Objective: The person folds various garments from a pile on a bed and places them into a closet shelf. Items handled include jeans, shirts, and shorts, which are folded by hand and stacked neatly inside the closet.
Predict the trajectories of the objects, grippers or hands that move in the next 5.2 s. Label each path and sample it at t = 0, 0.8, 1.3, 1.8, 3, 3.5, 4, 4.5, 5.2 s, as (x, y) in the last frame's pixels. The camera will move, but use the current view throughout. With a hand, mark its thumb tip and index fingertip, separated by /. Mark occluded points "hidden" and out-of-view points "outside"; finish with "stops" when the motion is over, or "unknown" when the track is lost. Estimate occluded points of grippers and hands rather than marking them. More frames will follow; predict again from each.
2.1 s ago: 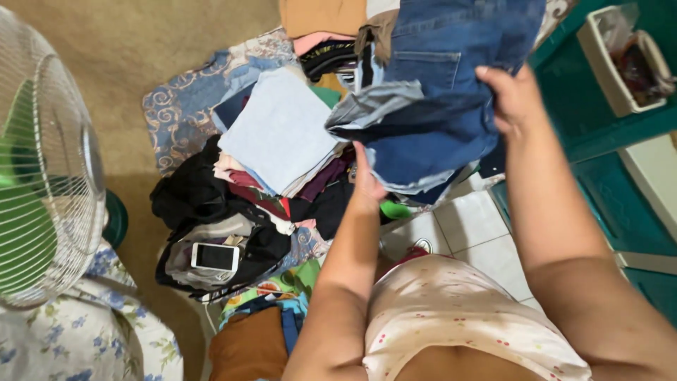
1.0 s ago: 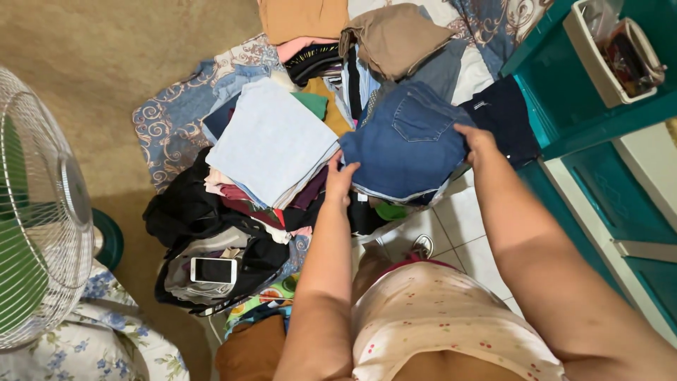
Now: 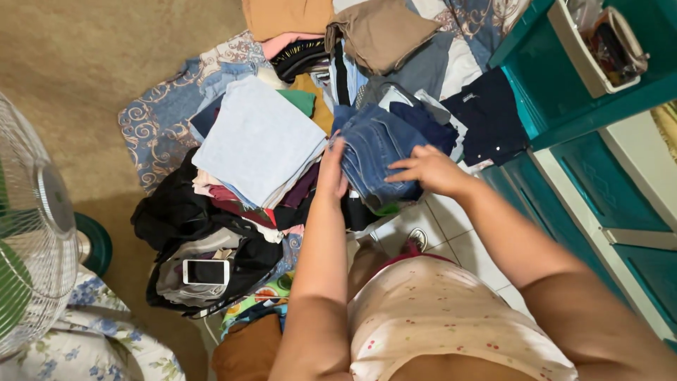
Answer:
blue denim shorts with back pocket: (381, 153) (474, 101) (485, 107) (497, 102) stops
stack of folded pale blue clothes: (259, 141) (259, 141) (259, 141) (244, 141) (215, 103) (360, 68) (656, 158) outside outside
left hand: (340, 136)/(339, 128) (432, 96)/(418, 71) (290, 164)/(279, 151) (238, 175)/(224, 181) (196, 143)/(205, 146) (301, 95)/(312, 90) (532, 188)/(535, 158) outside outside
right hand: (416, 175)/(388, 177) (487, 149)/(490, 144) (465, 130)/(481, 114) (295, 155)/(302, 125) (230, 117)/(251, 90) (397, 79)/(421, 42) outside outside outside

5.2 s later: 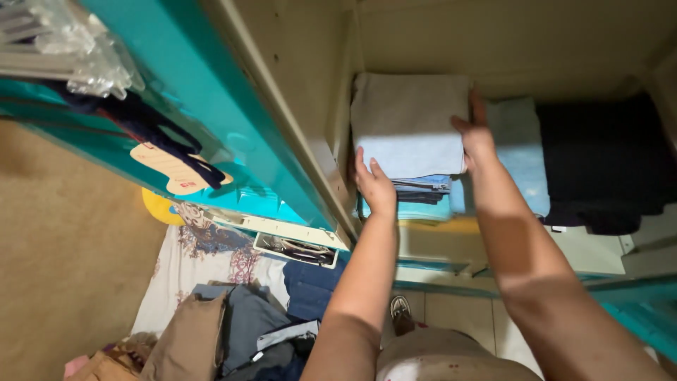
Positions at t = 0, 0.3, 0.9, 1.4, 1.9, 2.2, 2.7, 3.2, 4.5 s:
stack of folded pale blue clothes: (410, 127) (408, 123) (421, 118) (419, 120) (428, 110) (414, 117) (413, 145) hidden hidden
left hand: (372, 161)/(359, 149) (398, 166)/(385, 145) (389, 94)/(369, 87) (385, 104)/(366, 94) (418, 158)/(409, 126) (405, 166)/(422, 134) (395, 239)/(391, 228) outside outside
right hand: (444, 115)/(470, 87) (442, 123)/(462, 96) (415, 128)/(412, 113) (410, 134)/(411, 116) (442, 132)/(466, 104) (424, 135)/(442, 107) (383, 214)/(379, 200) outside outside

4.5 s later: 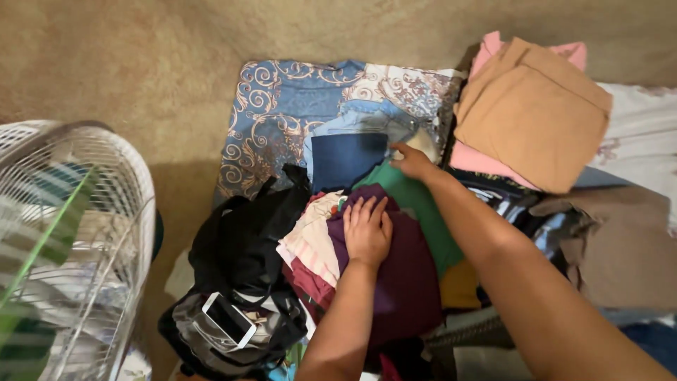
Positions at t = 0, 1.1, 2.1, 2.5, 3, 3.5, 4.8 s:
folded dark blue jeans: (347, 160) (334, 150) (505, 323) (420, 327) (423, 338) outside outside
light blue denim shorts with seam: (365, 119) (359, 96) (418, 60) (419, 338) (430, 277) stops
loose light blue denim garment: (323, 132) (325, 116) (342, 170) (345, 208) (363, 191) stops
left hand: (384, 213)/(386, 197) (387, 205)/(389, 190) (391, 276)/(400, 242) (342, 311)/(381, 309) (394, 356)/(364, 317) (471, 372)/(456, 350) outside
right hand: (387, 161)/(387, 145) (360, 140)/(369, 130) outside (441, 328)/(460, 302) (452, 351)/(476, 341) outside outside

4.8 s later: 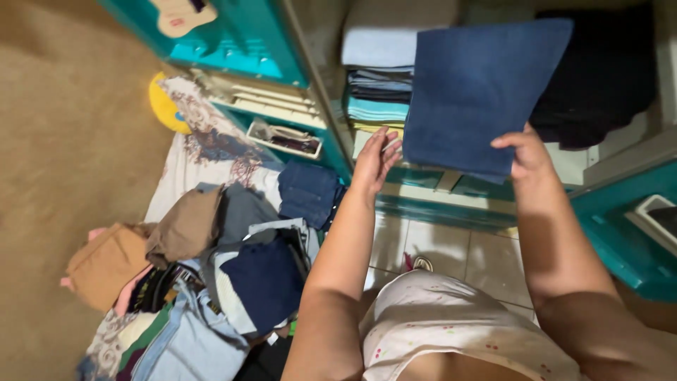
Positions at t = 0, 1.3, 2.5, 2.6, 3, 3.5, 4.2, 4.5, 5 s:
stack of folded pale blue clothes: (389, 34) (379, 2) outside (464, 14) (503, 29) (503, 29) (503, 29) (498, 27) (498, 26)
folded dark blue jeans: (478, 95) (474, 14) outside outside outside (387, 32) (389, 33) (396, 34) (396, 34)
left hand: (382, 133)/(386, 127) (378, 36)/(372, 69) (466, 39)/(469, 37) (480, 71)/(479, 65) (422, 96)/(421, 94) (367, 74)/(359, 91) (389, 94)/(385, 96) (433, 84)/(431, 91) (458, 59)/(428, 84)
right hand: (490, 143)/(493, 109) (498, 55)/(493, 39) (608, 31)/(598, 9) (603, 33)/(593, 8) (464, 46)/(460, 27) (400, 59)/(429, 31) (405, 59)/(427, 33) (536, 51)/(562, 33) (530, 64)/(527, 80)

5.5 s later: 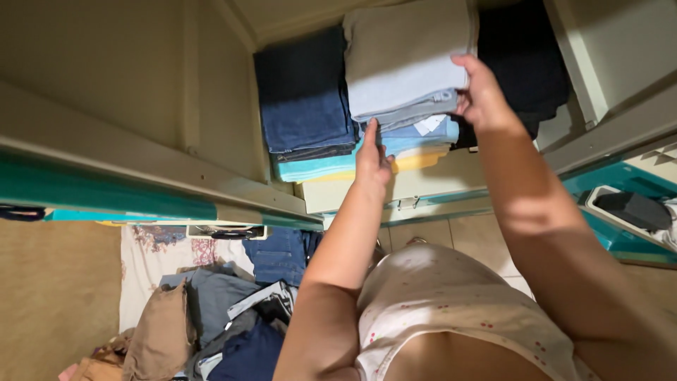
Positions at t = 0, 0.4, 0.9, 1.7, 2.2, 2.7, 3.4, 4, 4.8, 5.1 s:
stack of folded pale blue clothes: (408, 59) (408, 60) (410, 59) (332, 48) (281, 54) (287, 85) (287, 86) (294, 85) stops
left hand: (375, 117)/(370, 125) (362, 115)/(366, 126) (365, 90)/(364, 109) (283, 87)/(264, 80) (236, 97)/(225, 91) (250, 145)/(265, 154) (256, 146)/(261, 155) (270, 134)/(264, 151) (290, 165)/(275, 172) (289, 218)/(282, 214)
right hand: (453, 55)/(452, 70) (449, 79)/(451, 98) (450, 75)/(446, 82) (400, 63)/(385, 29) (353, 50)/(354, 45) (323, 110)/(329, 106) (332, 59)/(339, 60) (337, 63)/(357, 27) (303, 155)/(292, 133) (295, 213)/(276, 202)

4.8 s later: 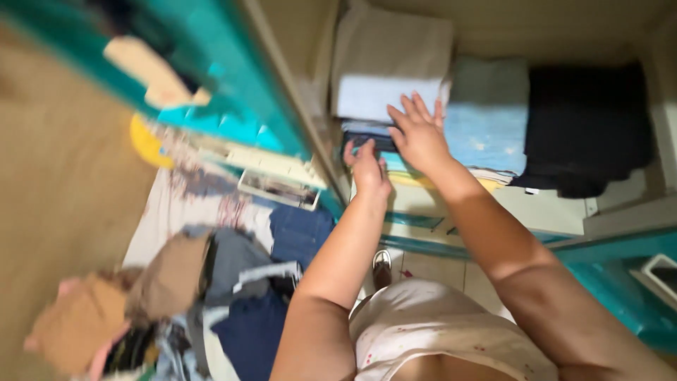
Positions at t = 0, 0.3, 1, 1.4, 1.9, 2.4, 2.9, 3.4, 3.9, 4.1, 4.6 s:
left hand: (373, 136)/(351, 142) (352, 187)/(342, 184) (198, 348)/(194, 343) outside outside outside outside outside outside outside outside
right hand: (390, 129)/(388, 107) (373, 175)/(362, 158) (212, 332)/(185, 329) outside outside/(178, 365) outside/(182, 359) outside/(176, 376) outside outside outside outside/(212, 364)

